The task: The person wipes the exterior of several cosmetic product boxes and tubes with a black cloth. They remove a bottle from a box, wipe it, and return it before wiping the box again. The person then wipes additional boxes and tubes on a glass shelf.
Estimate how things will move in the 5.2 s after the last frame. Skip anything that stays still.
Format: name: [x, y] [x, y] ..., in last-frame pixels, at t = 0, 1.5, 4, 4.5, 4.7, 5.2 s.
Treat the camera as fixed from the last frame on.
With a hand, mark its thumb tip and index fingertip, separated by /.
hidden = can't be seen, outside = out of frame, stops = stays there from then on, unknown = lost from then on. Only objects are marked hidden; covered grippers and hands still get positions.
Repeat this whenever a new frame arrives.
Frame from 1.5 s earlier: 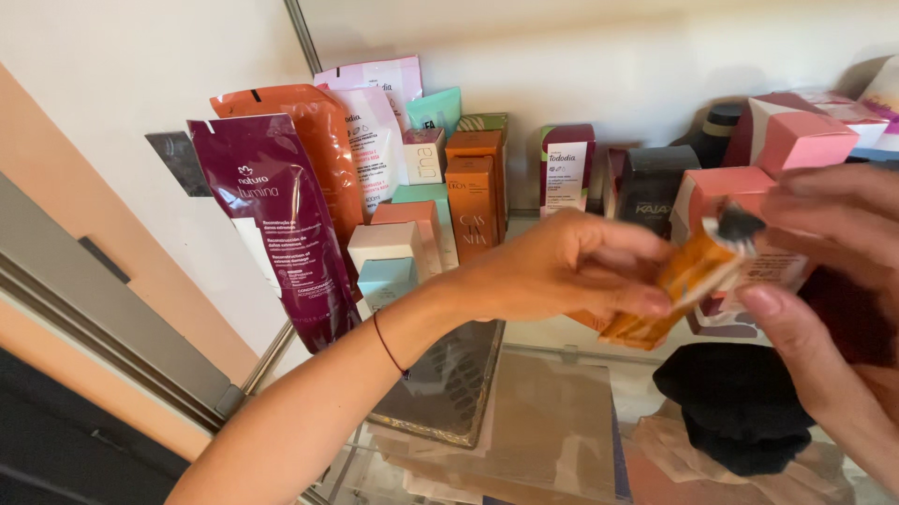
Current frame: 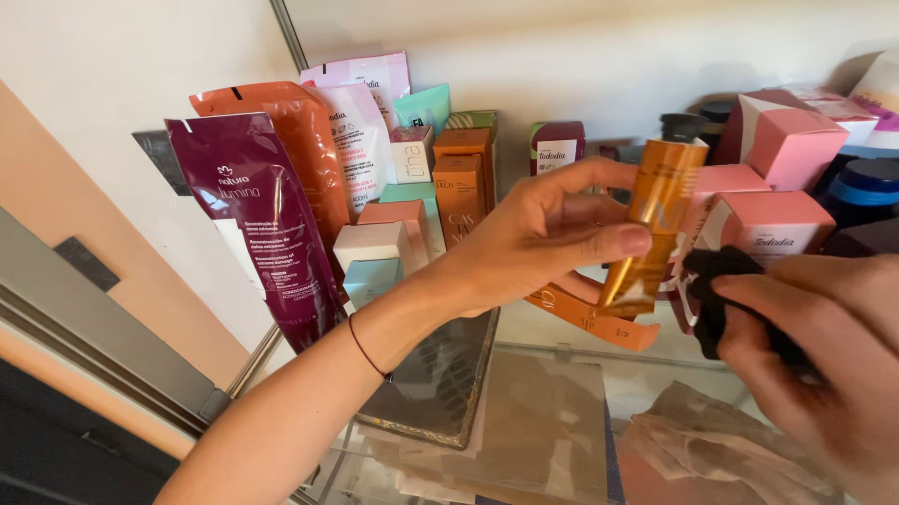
amber tube with black cap: [655, 222] [692, 261] [669, 244] [681, 318] [675, 382] [672, 278]
black cloth: [737, 309] [732, 296] [780, 314] [789, 322] [793, 325] [807, 336]
left hand: [638, 248]/[663, 206] [658, 269]/[706, 249] [649, 256]/[676, 240] [660, 335]/[699, 312] [649, 407]/[703, 376] [659, 318]/[694, 225]
right hand: [744, 300]/[727, 283] [688, 331]/[680, 312] [823, 310]/[830, 305] [802, 292]/[819, 259] [790, 307]/[804, 255] [700, 338]/[716, 237]

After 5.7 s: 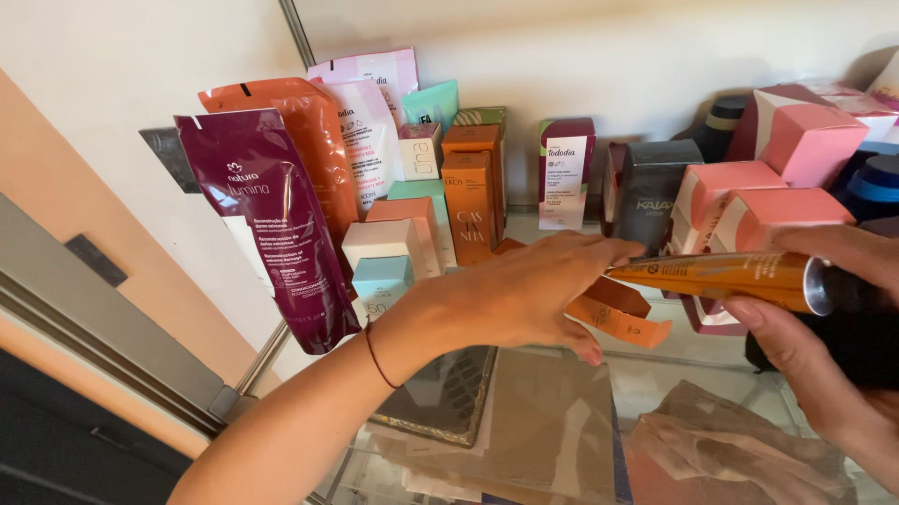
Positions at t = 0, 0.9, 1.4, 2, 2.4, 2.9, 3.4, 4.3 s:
amber tube with black cap: [730, 276] [782, 227] [777, 248] hidden hidden hidden hidden hidden
black cloth: [843, 344] [837, 357] [819, 367] [809, 363] [813, 370] [795, 369] [793, 380] [730, 295]
orange Castanha box: [583, 297] [593, 171] [589, 163] [668, 257] [683, 280] [685, 298] [673, 302] [664, 299]
left hand: [595, 370]/[639, 256] [590, 222]/[616, 237] [619, 225]/[632, 221] [679, 307]/[690, 221] [684, 293]/[708, 224] [700, 320]/[698, 204] [694, 312]/[711, 245] [664, 237]/[706, 229]
right hand: [744, 303]/[756, 264] [830, 278]/[817, 283] [801, 282]/[793, 289] [786, 305]/[779, 245] [744, 312]/[790, 207] [758, 298]/[755, 237] [741, 309]/[732, 233] [654, 319]/[686, 298]

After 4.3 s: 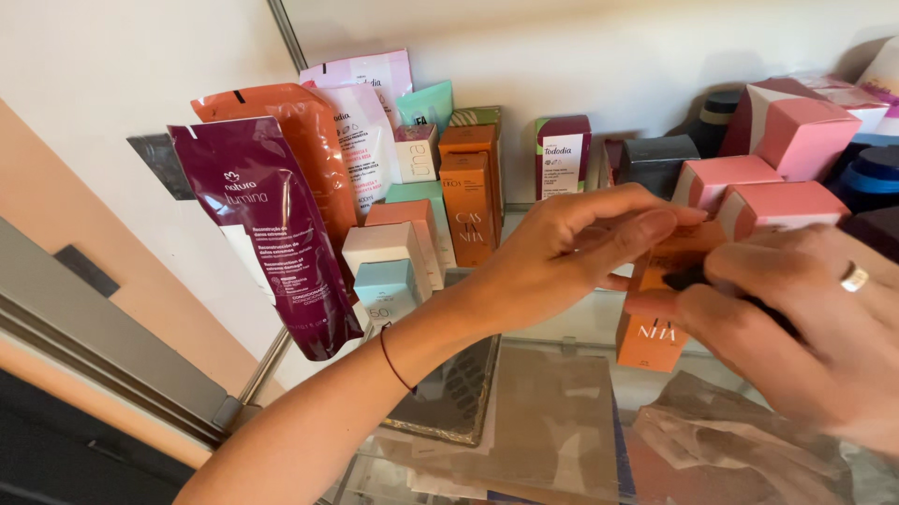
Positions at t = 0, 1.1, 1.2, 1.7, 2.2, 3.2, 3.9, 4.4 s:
black cloth: [730, 292] [698, 326] [705, 277] [676, 333] [674, 326] [753, 290] [739, 267] [670, 334]
orange Castanha box: [666, 297] [649, 272] [650, 276] [649, 269] [644, 293] [646, 295] [628, 294] [624, 252]
left hand: [665, 237]/[705, 227] [647, 219]/[671, 208] [648, 222]/[671, 211] [647, 222]/[669, 207] [662, 246]/[699, 237] [656, 245]/[708, 218] [660, 248]/[695, 222] [604, 189]/[643, 156]
right hand: [657, 318]/[688, 297] [674, 415]/[646, 378] [698, 361]/[662, 315] [663, 433]/[637, 408] [677, 429]/[635, 386] [731, 363]/[691, 334] [740, 360]/[684, 330] [683, 433]/[639, 398]

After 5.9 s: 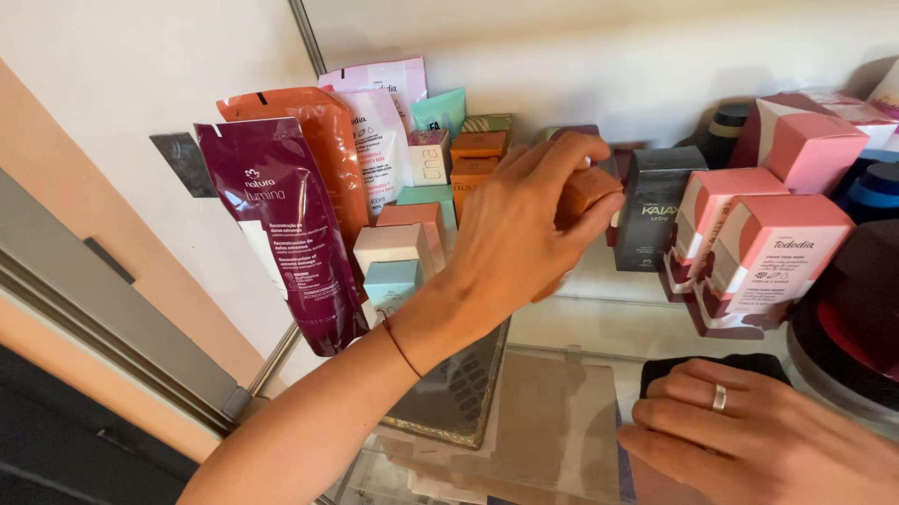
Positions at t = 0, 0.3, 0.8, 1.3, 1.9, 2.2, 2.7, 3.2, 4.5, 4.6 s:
black cloth: [709, 372] [717, 376] [722, 376] [724, 376] [721, 426] stops
orange Castanha box: hidden hidden [625, 246] [628, 247] [629, 186] stops
orange Castanha box: [471, 194] [471, 194] [471, 194] [471, 194] [471, 194] [471, 194] [471, 194] [497, 215] [665, 329] [669, 327]
left hand: [613, 204]/[601, 166] [595, 204]/[575, 189] [601, 252]/[596, 212] [600, 266]/[593, 203] [603, 207]/[597, 155] [614, 194]/[605, 151] [587, 215]/[589, 140] [467, 202]/[476, 189] [676, 316]/[703, 277] [689, 318]/[700, 271]
right hand: [657, 483]/[632, 447] [652, 472]/[635, 450] [651, 476]/[634, 450] [643, 480]/[633, 453] [641, 485]/[632, 458] [639, 494]/[636, 460] [637, 497]/[636, 461] [640, 491]/[636, 462] [651, 394]/[663, 272] [649, 391]/[645, 308]

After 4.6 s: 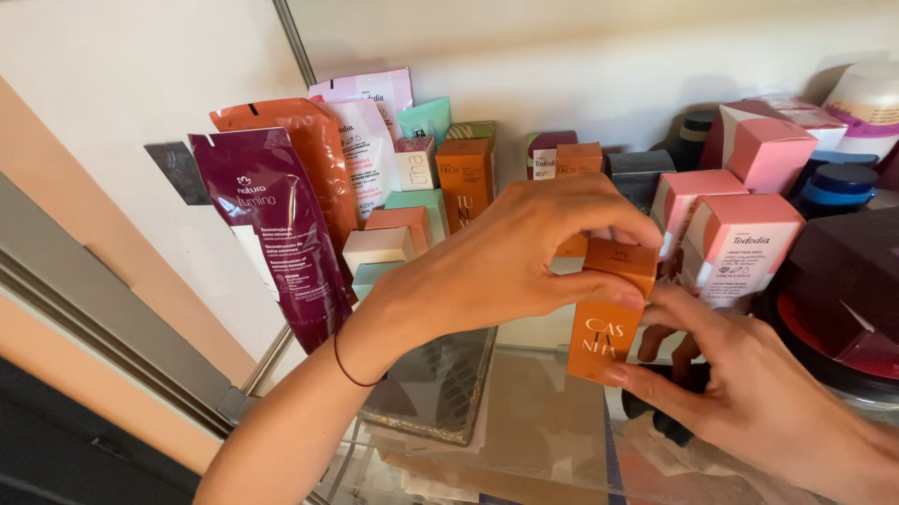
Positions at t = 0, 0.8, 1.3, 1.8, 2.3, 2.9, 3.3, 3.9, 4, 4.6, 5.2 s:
orange Castanha box: [610, 311] [616, 298] [598, 304] [628, 277] [628, 273] [624, 285] [612, 290] [618, 275] [615, 276] [616, 277] [615, 286]
left hand: [642, 307]/[654, 265] [610, 323]/[588, 251] [583, 334]/[556, 269] [609, 274]/[557, 237] [609, 270]/[598, 199] [619, 268]/[615, 158] [601, 249]/[629, 197] [589, 287]/[606, 216] [586, 287]/[592, 215] [563, 273]/[566, 181] [552, 249]/[553, 237]
right hand: [621, 381]/[618, 303] [636, 361]/[637, 305] [625, 368]/[636, 307] [644, 342]/[648, 277] [656, 335]/[646, 284] [658, 343]/[635, 287] [655, 349]/[625, 290] [663, 333]/[644, 272] [662, 332]/[643, 274] [664, 332]/[645, 274] [681, 316]/[647, 267]

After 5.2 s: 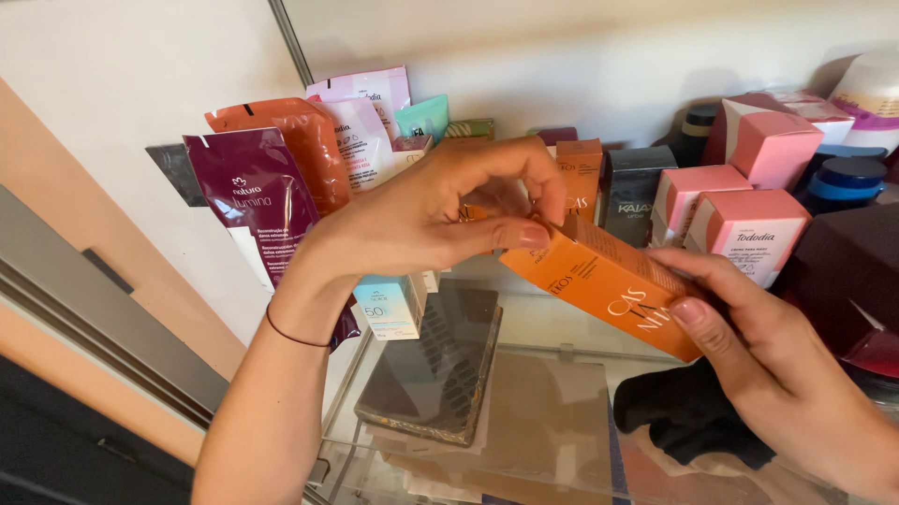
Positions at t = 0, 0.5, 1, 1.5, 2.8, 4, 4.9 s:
black cloth: [685, 414] [685, 414] [685, 414] [675, 433] [656, 365] [707, 356] [734, 245]
orange Castanha box: [615, 285] [624, 286] [599, 312] [580, 345] stops
amber tube with black cap: hidden [511, 226] [463, 154] [542, 213] [627, 307] [656, 281] [671, 329]
left hand: [551, 247]/[551, 235] [513, 275]/[516, 206] [419, 52]/outside [537, 138]/[534, 90] [650, 271]/[661, 218] [683, 306]/[663, 265] [663, 302]/[716, 249]
right hand: [684, 315]/[650, 265] [696, 303]/[654, 260] [652, 346]/[645, 301] [642, 497]/[616, 406] [658, 495]/[607, 427] [693, 440]/[627, 406] [775, 340]/[711, 285]

